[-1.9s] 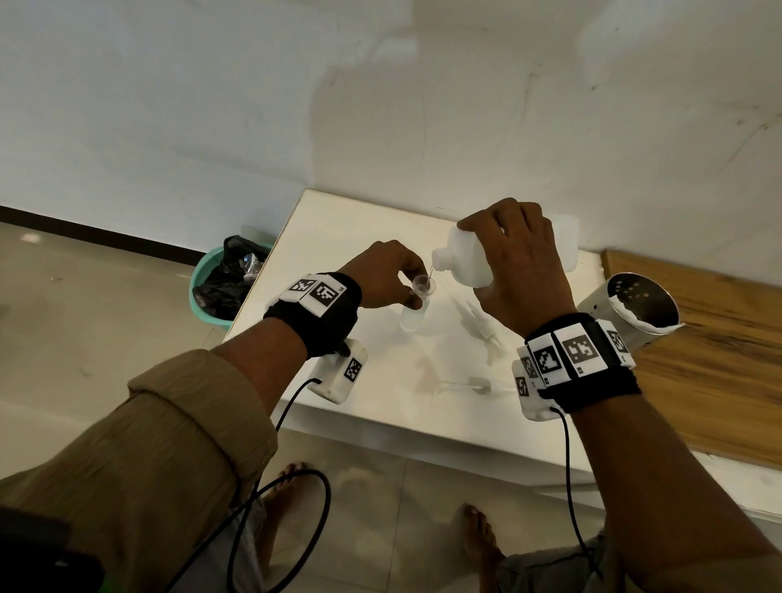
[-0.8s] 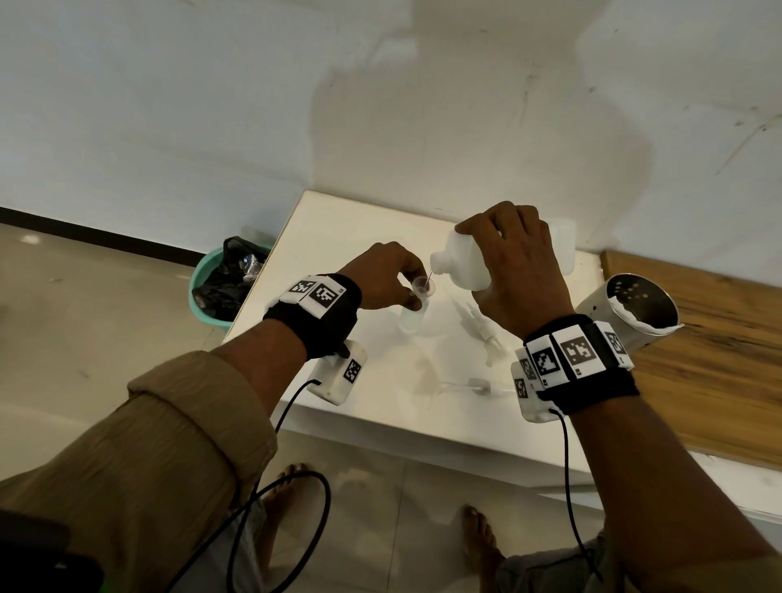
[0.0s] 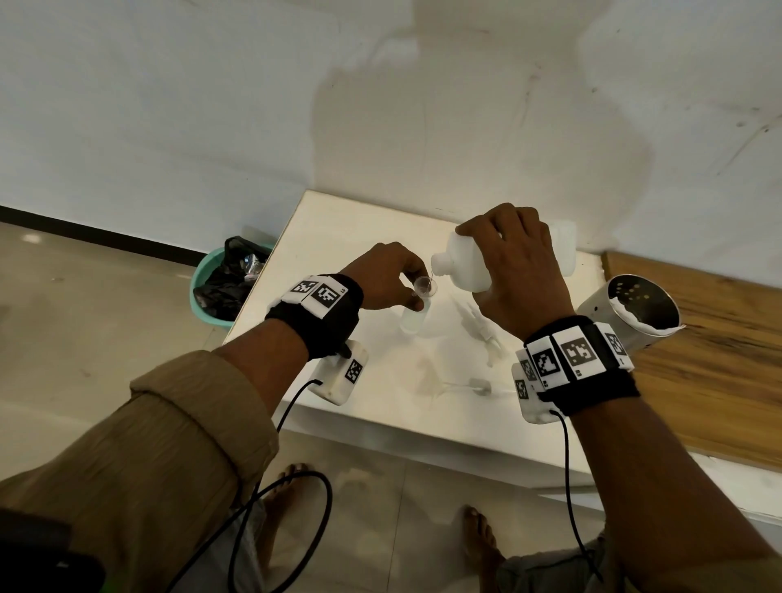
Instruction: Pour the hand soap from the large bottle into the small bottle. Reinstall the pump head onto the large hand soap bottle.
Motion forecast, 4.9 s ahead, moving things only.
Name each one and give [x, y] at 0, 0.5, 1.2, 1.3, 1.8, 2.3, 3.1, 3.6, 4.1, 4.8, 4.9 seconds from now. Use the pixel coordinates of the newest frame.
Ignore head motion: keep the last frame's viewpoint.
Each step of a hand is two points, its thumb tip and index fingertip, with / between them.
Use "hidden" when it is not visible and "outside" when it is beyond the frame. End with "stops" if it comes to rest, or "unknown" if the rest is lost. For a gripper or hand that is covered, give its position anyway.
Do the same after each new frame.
large translucent soap bottle with blue label: [503, 254] [503, 255] [473, 269] [471, 266] [460, 270] [449, 269] [452, 276] stops
white pump head: [484, 334] [484, 334] [484, 334] [484, 334] [484, 334] [484, 334] [484, 334] [484, 334] [497, 306] [594, 184] [599, 179]
left hand: [421, 305]/[423, 285] [421, 303]/[424, 286] [421, 301]/[422, 282] [419, 300]/[421, 282] [411, 311]/[414, 293] [410, 312]/[413, 294] [398, 321]/[405, 293] [416, 248]/[400, 251] [440, 254]/[422, 253] stops
right hand: [488, 288]/[472, 236] [488, 287]/[471, 235] [457, 274]/[496, 231] [457, 274]/[497, 230] [446, 276]/[486, 235] [435, 275]/[475, 233] [463, 294]/[510, 203] [472, 329]/[490, 314] [481, 318]/[498, 301] [563, 192]/[587, 166] [568, 192]/[597, 161]

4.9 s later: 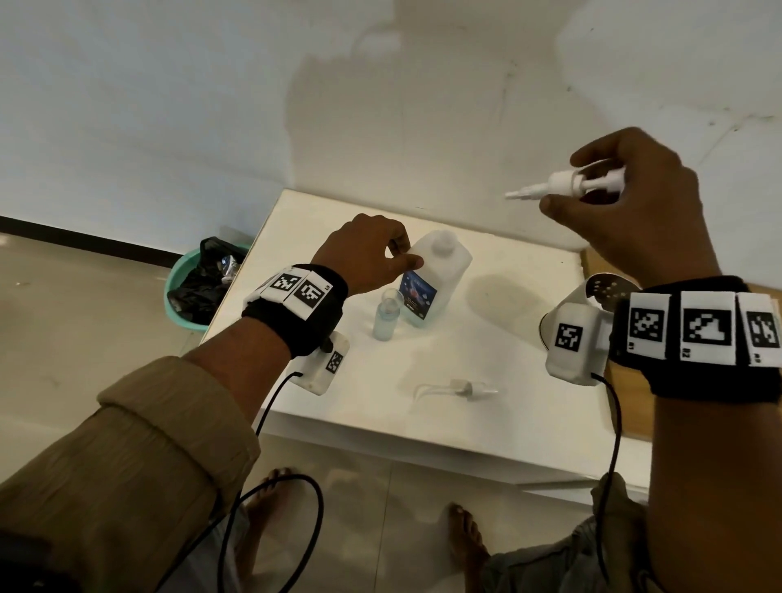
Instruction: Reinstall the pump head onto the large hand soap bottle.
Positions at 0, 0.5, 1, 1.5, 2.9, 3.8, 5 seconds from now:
white pump head: [567, 185] [587, 150] [578, 138] [470, 211] [446, 230] stops
left hand: [420, 258]/[402, 254] [420, 257]/[403, 256] [420, 257]/[403, 257] [418, 258]/[404, 256] [417, 259]/[426, 242] stops
right hand: [542, 194]/[572, 162] [587, 143]/[597, 149] [580, 122]/[586, 151] [462, 212]/[477, 199] [443, 246]/[448, 209] [441, 249]/[468, 189] [444, 239]/[478, 180]

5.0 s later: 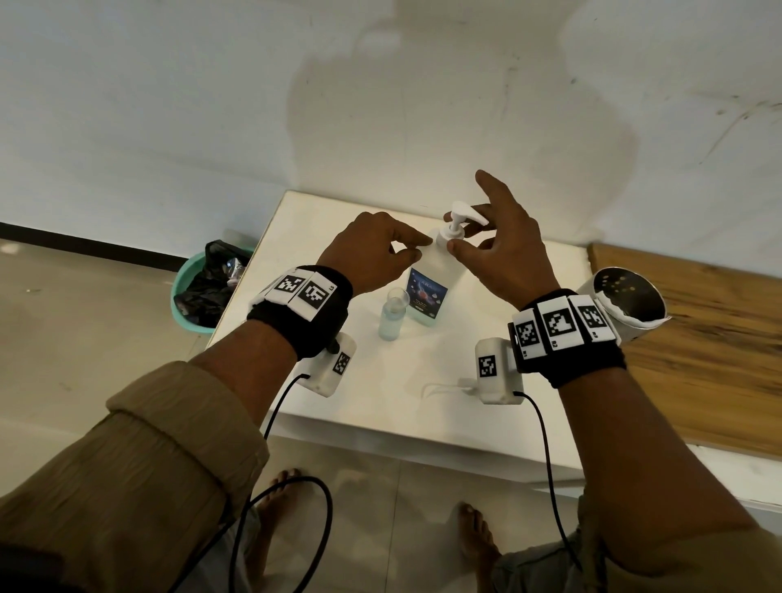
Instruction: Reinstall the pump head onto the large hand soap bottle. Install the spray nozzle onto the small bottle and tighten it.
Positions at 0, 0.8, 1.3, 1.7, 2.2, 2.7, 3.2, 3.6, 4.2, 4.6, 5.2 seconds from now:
large translucent soap bottle with blue label: [434, 279] [434, 279] [434, 279] [435, 279] [435, 280] [435, 280] [434, 280] [443, 272] [501, 256] [517, 255] [524, 256]
white pump head: [456, 225] [452, 225] [452, 226] [453, 224] [453, 224] [453, 223] [453, 226] [464, 217] [536, 201] [555, 201] [552, 199]
left hand: [418, 249]/[429, 238] [420, 252]/[428, 241] [419, 252]/[427, 241] [421, 254]/[428, 240] [422, 255]/[428, 244] [422, 255]/[427, 244] [424, 254]/[428, 241] [425, 258]/[419, 238] [377, 263]/[397, 258] [366, 269]/[392, 264] [361, 280]/[389, 265]
right hand: [449, 236]/[482, 176] [441, 242]/[479, 187] [439, 243]/[476, 183] [443, 240]/[478, 175] [442, 240]/[473, 186] [444, 242]/[474, 194] [435, 266]/[476, 191] [433, 280]/[468, 214] [500, 255]/[540, 216] [516, 253]/[561, 220] [578, 147]/[607, 130]

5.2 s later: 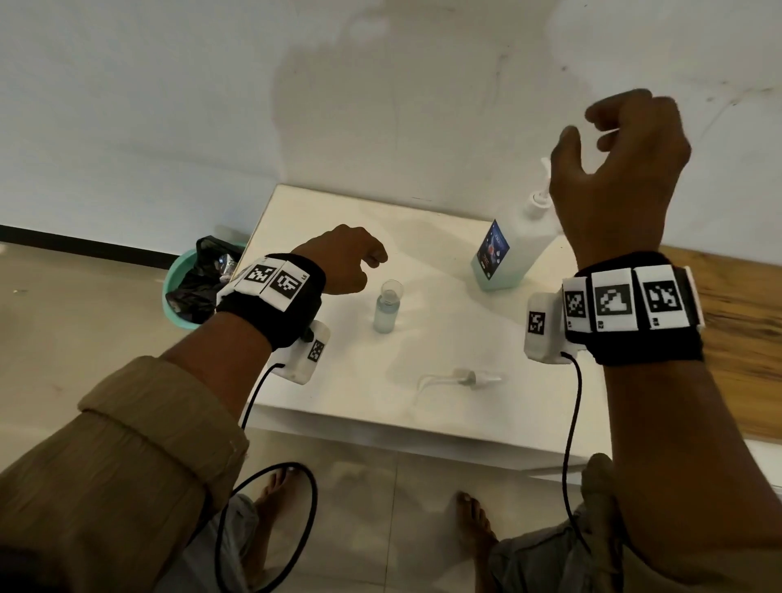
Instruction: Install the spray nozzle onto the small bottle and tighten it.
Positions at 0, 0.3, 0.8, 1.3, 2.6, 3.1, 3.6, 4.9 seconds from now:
small clear funnel: [391, 290] [391, 290] [391, 290] [392, 285] [398, 278] [418, 253] [426, 245] hidden
left hand: [355, 274]/[383, 258] [374, 292]/[386, 266] [380, 295]/[387, 271] [381, 295]/[390, 276] [371, 266]/[383, 270] [404, 253]/[408, 244] [413, 259]/[410, 237] [382, 233]/[382, 214]
right hand: [570, 135]/[598, 117] [418, 242]/[412, 246] [404, 276]/[402, 275] [404, 279]/[400, 276] [410, 270]/[404, 268] [432, 247]/[434, 237] [433, 229]/[435, 225] [452, 252]/[449, 252]

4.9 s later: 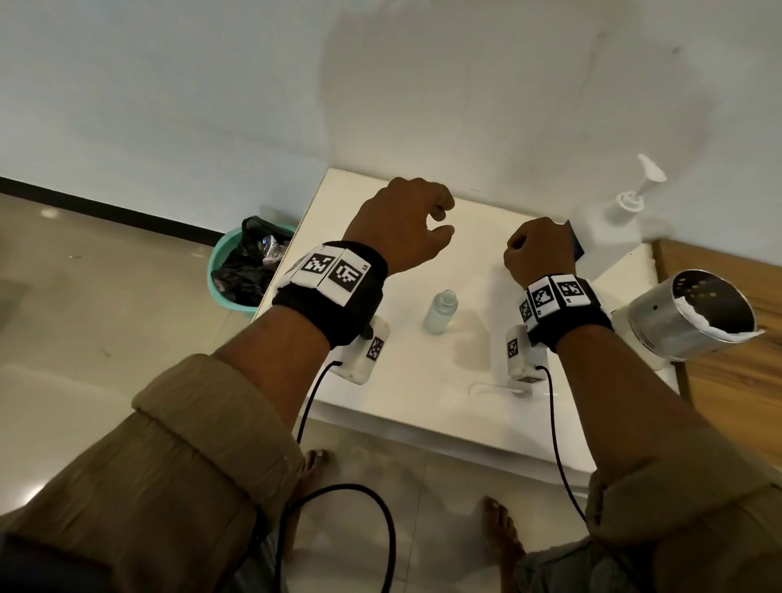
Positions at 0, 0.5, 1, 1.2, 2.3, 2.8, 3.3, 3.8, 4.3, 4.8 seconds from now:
small spray nozzle with dip tube: hidden hidden [518, 388] [518, 388] hidden [529, 320] [536, 293] [537, 298] [493, 287] [456, 286]
left hand: [448, 228]/[449, 207] [438, 229]/[439, 210] [438, 266]/[442, 246] [440, 268]/[448, 246] [441, 302]/[446, 261] [434, 294]/[438, 261] [434, 305]/[439, 267] [444, 307]/[451, 274] [444, 308]/[447, 288] [440, 309]/[443, 284]
right hand: [514, 252]/[510, 251] [511, 250]/[511, 251] [508, 315]/[507, 316] [502, 359]/[501, 342] [546, 398]/[522, 363] [522, 335]/[516, 303] [522, 311]/[527, 283] [527, 314]/[524, 290] [482, 296]/[477, 276] [459, 295]/[454, 264]

